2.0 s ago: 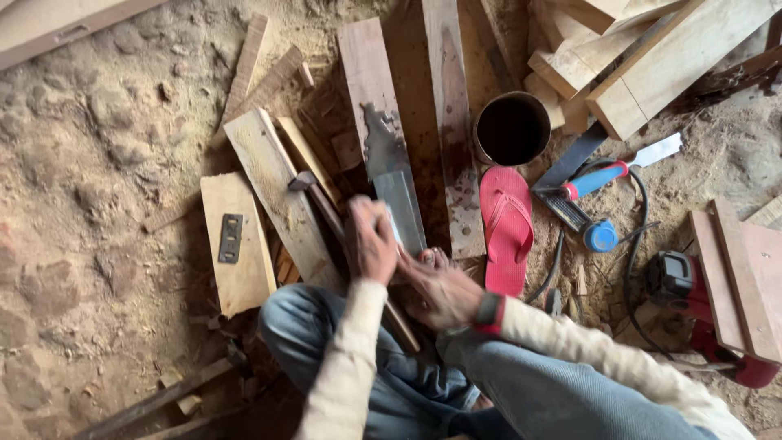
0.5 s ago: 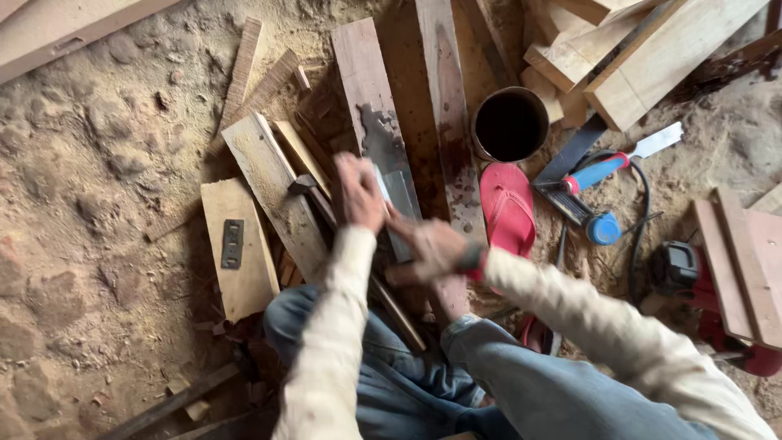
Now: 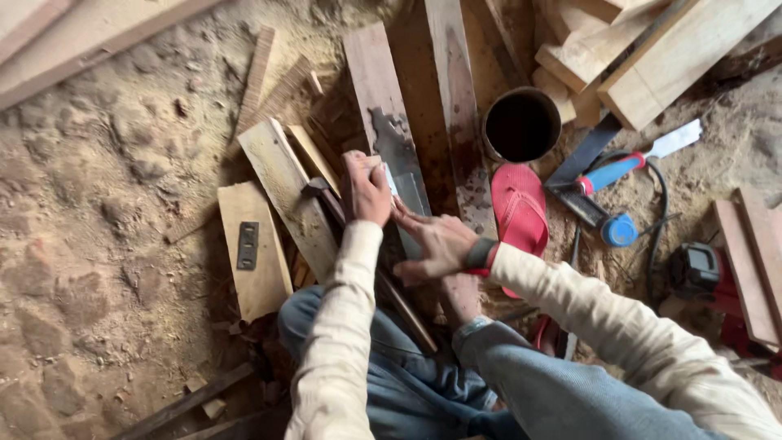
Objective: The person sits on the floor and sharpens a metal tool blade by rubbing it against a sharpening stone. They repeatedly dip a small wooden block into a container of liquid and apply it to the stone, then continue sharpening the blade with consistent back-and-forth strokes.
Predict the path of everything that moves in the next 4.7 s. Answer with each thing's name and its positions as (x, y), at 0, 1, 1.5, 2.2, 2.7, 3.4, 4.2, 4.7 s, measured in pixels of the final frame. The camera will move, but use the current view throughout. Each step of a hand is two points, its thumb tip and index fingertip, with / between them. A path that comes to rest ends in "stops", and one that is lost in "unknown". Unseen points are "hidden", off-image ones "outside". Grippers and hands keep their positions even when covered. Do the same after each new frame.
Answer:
wooden block holding a metal blade: (380, 181) (376, 164) (392, 177) (404, 225) (403, 209) (401, 203) (392, 172) (391, 171)
left hand: (377, 168)/(355, 152) (370, 143)/(343, 126) (388, 160)/(373, 148) (402, 213)/(388, 199) (400, 193)/(390, 181) (398, 188)/(389, 181) (392, 156)/(374, 145) (394, 151)/(365, 129)
right hand: (402, 277)/(402, 209) (396, 261)/(396, 187) (407, 274)/(404, 199) (422, 316)/(416, 237) (422, 304)/(413, 232) (420, 299)/(418, 223) (411, 279)/(409, 197) (411, 280)/(409, 197)

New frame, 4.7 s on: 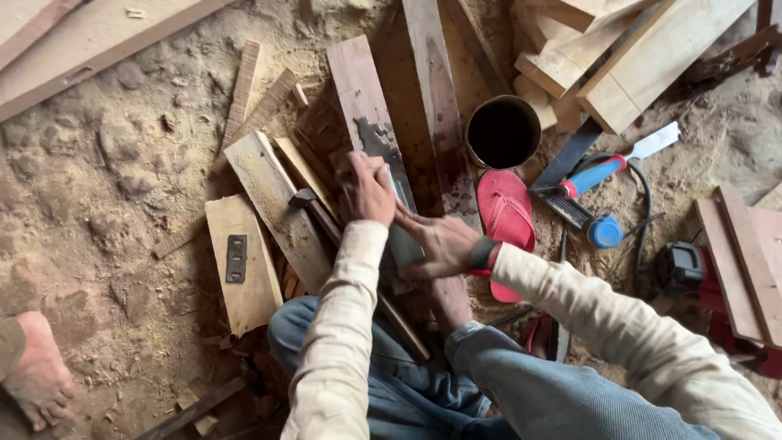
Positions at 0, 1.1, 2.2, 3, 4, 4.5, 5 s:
wooden block holding a metal blade: (380, 181) (394, 239) (388, 204) (397, 235) (398, 242) (361, 151) (361, 191)
left hand: (383, 163)/(354, 142) (403, 235)/(386, 220) (383, 189)/(369, 175) (397, 226)/(380, 212) (398, 234)/(381, 221) (344, 125)/(330, 112) (341, 162)/(332, 147)
right hand: (402, 287)/(398, 206) (420, 340)/(410, 263) (411, 297)/(401, 232) (419, 329)/(405, 244) (415, 330)/(398, 247) (409, 187)/(401, 161) (405, 203)/(399, 191)

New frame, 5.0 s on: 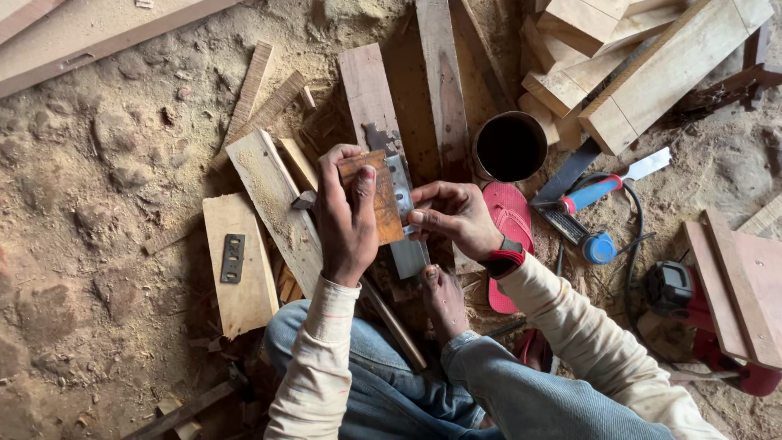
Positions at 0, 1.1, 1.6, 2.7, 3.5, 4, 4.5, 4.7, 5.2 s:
wooden block holding a metal blade: (378, 199) (391, 231) (398, 240) (400, 243) (385, 241) (388, 240) (383, 237) (385, 236) (391, 242)
left hand: (365, 169)/(355, 153) (377, 203)/(376, 187) (390, 211)/(391, 196) (417, 226)/(394, 203) (397, 222)/(383, 200) (374, 208)/(382, 199) (368, 205)/(373, 195) (369, 205)/(375, 193) (376, 210)/(383, 199)
right hand: (418, 214)/(411, 201) (418, 218)/(418, 216) (421, 212)/(420, 208) (418, 216)/(415, 216) (419, 213)/(411, 212) (417, 215)/(410, 209) (416, 234)/(412, 229) (416, 229)/(413, 224) (419, 218)/(414, 214)

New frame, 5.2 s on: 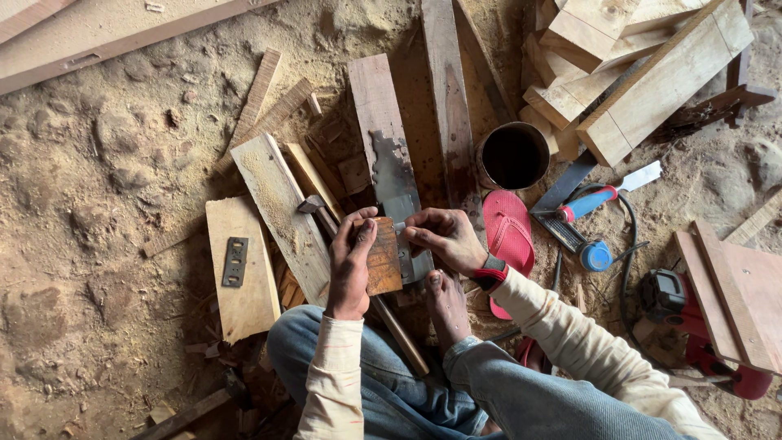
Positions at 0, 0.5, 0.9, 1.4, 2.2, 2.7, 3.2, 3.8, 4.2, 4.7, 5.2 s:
wooden block holding a metal blade: (384, 255) (386, 253) (390, 225) (382, 224) (380, 233) (396, 249) (396, 249) (384, 219) (389, 237) (386, 238) (383, 213)
left hand: (370, 224)/(376, 213) (354, 221)/(387, 220) (391, 240)/(372, 205) (384, 227)/(350, 193) (394, 240)/(359, 214) (398, 238)/(381, 214) (402, 241)/(380, 217) (390, 215)/(369, 192) (393, 243)/(372, 224) (391, 237)/(370, 212) (390, 212)/(367, 187)
right hand: (411, 232)/(406, 228) (412, 249)/(406, 233) (416, 230)/(414, 230) (415, 225)/(417, 221) (422, 269)/(400, 233) (434, 278)/(408, 242) (434, 268)/(410, 238) (405, 248)/(404, 224) (421, 264)/(406, 240) (412, 268)/(401, 239) (417, 242)/(402, 215)

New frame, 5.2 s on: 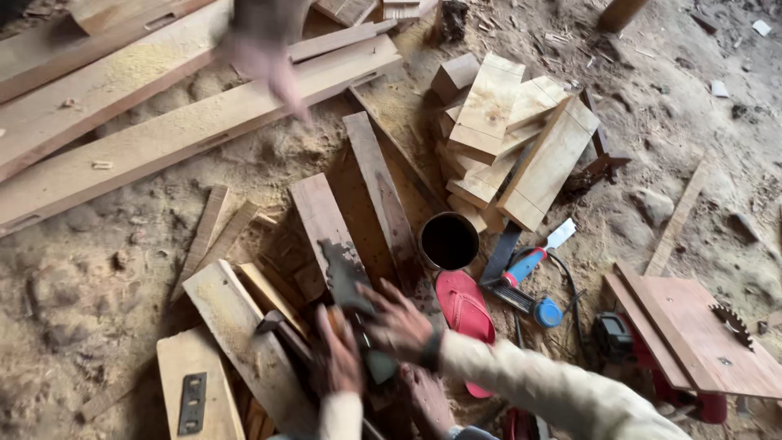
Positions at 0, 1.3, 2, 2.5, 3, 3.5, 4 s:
wooden block holding a metal blade: (340, 328) (345, 326) (325, 304) (329, 308) (329, 313) (333, 320) (333, 321)
left hand: (346, 325)/(320, 306) (354, 334)/(327, 316) (331, 301)/(307, 281) (341, 308)/(318, 295) (335, 309)/(311, 292) (345, 328)/(321, 313) (349, 323)/(325, 305)
right hand: (377, 349)/(358, 325) (382, 346)/(359, 325) (363, 331)/(336, 305) (364, 330)/(339, 305) (371, 340)/(339, 310) (372, 343)/(346, 319) (370, 340)/(347, 320)

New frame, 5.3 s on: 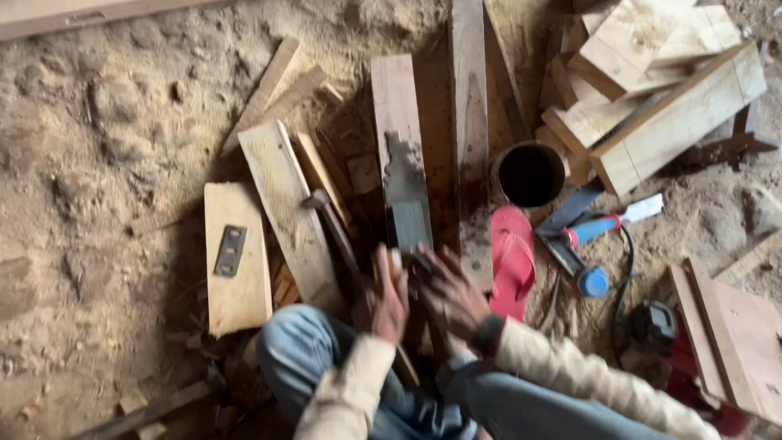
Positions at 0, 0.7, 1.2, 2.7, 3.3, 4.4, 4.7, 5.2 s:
wooden block holding a metal blade: (391, 268) (376, 213) (372, 209) (370, 219) (382, 210) (388, 249) stops
left hand: (404, 271)/(378, 241) (383, 213)/(365, 188) (379, 218)/(358, 195) (389, 226)/(364, 205) (365, 181)/(385, 173) (388, 238)/(380, 214) (398, 236)/(387, 222) (394, 228)/(388, 220)
right hand: (421, 292)/(405, 267) (407, 250)/(392, 218) (410, 244)/(390, 219) (405, 248)/(389, 218) (408, 202)/(382, 182) (416, 229)/(406, 215) (412, 233)/(410, 229) (415, 231)/(411, 226)

